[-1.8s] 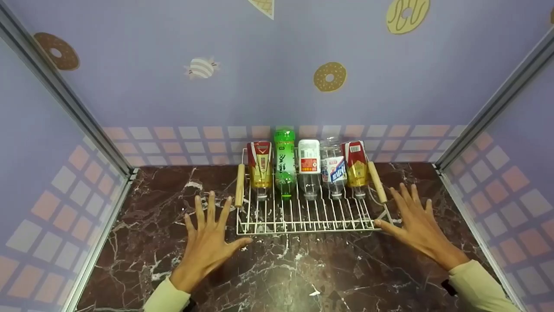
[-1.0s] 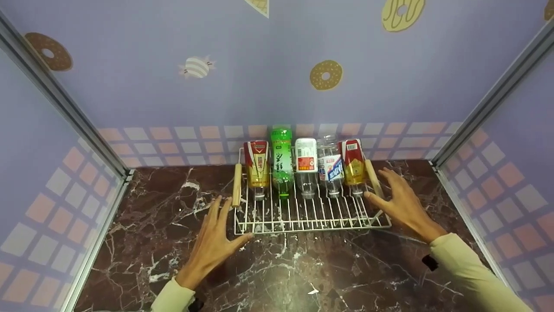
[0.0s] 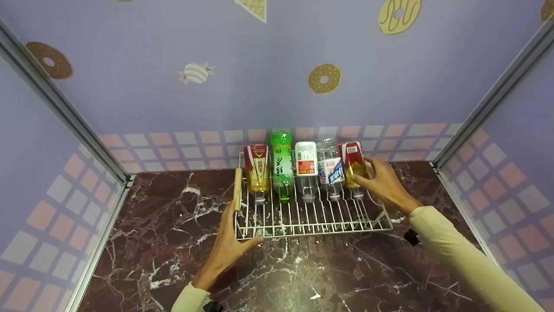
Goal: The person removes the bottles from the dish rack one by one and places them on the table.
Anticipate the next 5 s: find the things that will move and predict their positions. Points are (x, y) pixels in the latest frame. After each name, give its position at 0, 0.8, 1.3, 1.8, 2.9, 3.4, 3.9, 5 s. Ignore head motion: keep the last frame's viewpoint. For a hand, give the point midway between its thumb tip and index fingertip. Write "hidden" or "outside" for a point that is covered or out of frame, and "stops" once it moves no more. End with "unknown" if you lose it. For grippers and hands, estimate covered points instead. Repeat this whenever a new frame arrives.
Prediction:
bottle with red and yellow label: (353, 168) (353, 168) (354, 168) (355, 164) (360, 169) (355, 185) (344, 199) (330, 217)
right hand: (353, 163) (346, 158) (347, 167) (349, 164) (360, 162) (355, 180) (345, 195) (331, 214)

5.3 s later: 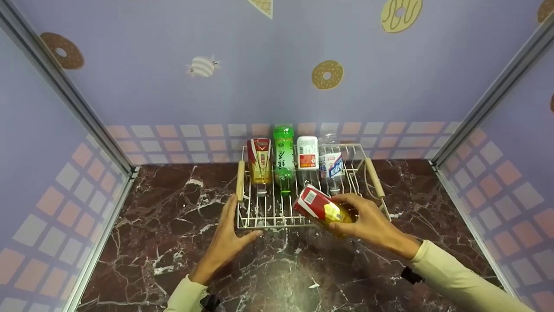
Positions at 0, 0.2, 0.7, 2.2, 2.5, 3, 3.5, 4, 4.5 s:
bottle with red and yellow label: (327, 211) (324, 214) (316, 225) (304, 253) (303, 253) (301, 251) (293, 246) (273, 232) (248, 214)
left hand: (246, 209) (249, 209) (268, 217) (298, 248) (298, 252) (296, 252) (284, 247) (266, 234) (245, 216)
right hand: (328, 209) (325, 213) (318, 222) (300, 248) (299, 248) (300, 246) (305, 239) (312, 229) (316, 218)

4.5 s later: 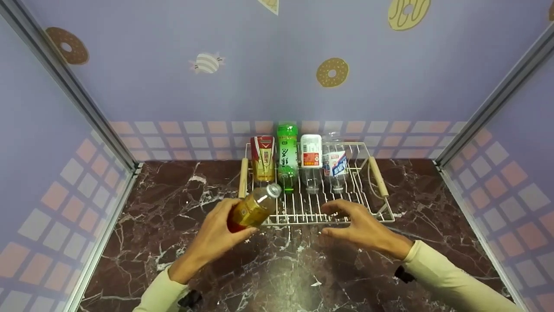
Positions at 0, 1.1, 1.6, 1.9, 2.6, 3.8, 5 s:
bottle with red and yellow label: (251, 211) (205, 188) (205, 188) (205, 185) (206, 179) stops
left hand: (248, 213) (206, 189) (205, 188) (204, 182) (205, 175) (205, 176) (209, 196)
right hand: (319, 216) (324, 204) (329, 201) (330, 199) (330, 197) (333, 194) (337, 190)

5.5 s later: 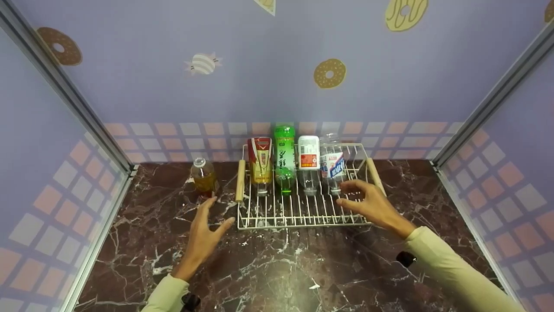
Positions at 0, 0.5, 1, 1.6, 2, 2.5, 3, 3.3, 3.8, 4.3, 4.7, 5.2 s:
clear bottle with blue and white label: (332, 164) (332, 164) (332, 164) (332, 164) (332, 164) (332, 164) (332, 164) (332, 163) (332, 163) (336, 161) (339, 158) (344, 161)
left hand: (222, 204) (237, 205) (243, 203) (246, 202) stops
right hand: (336, 191) (338, 190) (339, 186) (339, 177) (338, 171) (337, 166) (335, 162) (332, 165) (329, 166) (333, 168) (340, 167) (345, 168)

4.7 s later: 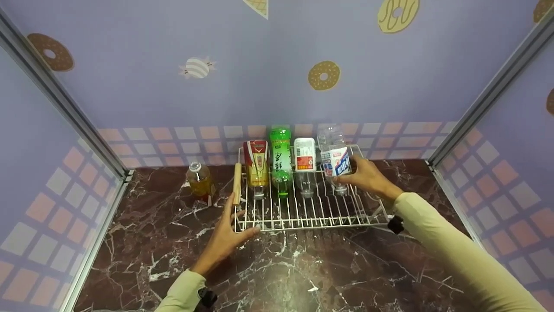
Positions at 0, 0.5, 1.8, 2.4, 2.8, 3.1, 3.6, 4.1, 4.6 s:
clear bottle with blue and white label: (335, 159) (340, 162) (331, 179) (319, 190) (312, 204) (308, 212) (305, 224) (302, 233) (301, 240)
right hand: (336, 168) (341, 169) (336, 188) (330, 201) (326, 213) (323, 221) (320, 230) (319, 236) (318, 241)

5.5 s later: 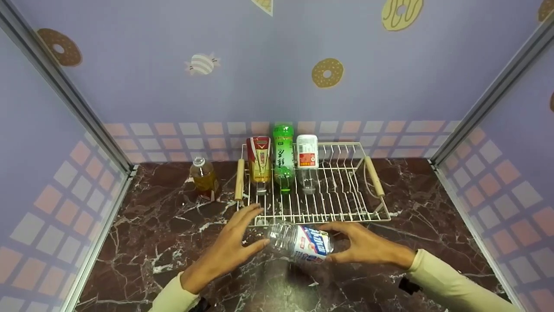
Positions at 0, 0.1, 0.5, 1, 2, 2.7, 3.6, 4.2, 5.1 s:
clear bottle with blue and white label: (302, 242) (301, 242) (300, 245) (298, 251) (296, 260) (296, 262) (293, 253) (283, 241) (264, 224)
left hand: (263, 221) (267, 223) (277, 233) (287, 249) (296, 260) (300, 261) (293, 252) (284, 238) (265, 220)
right hand: (319, 240) (319, 241) (319, 243) (316, 247) (312, 251) (312, 252) (311, 242) (315, 232) (315, 224)

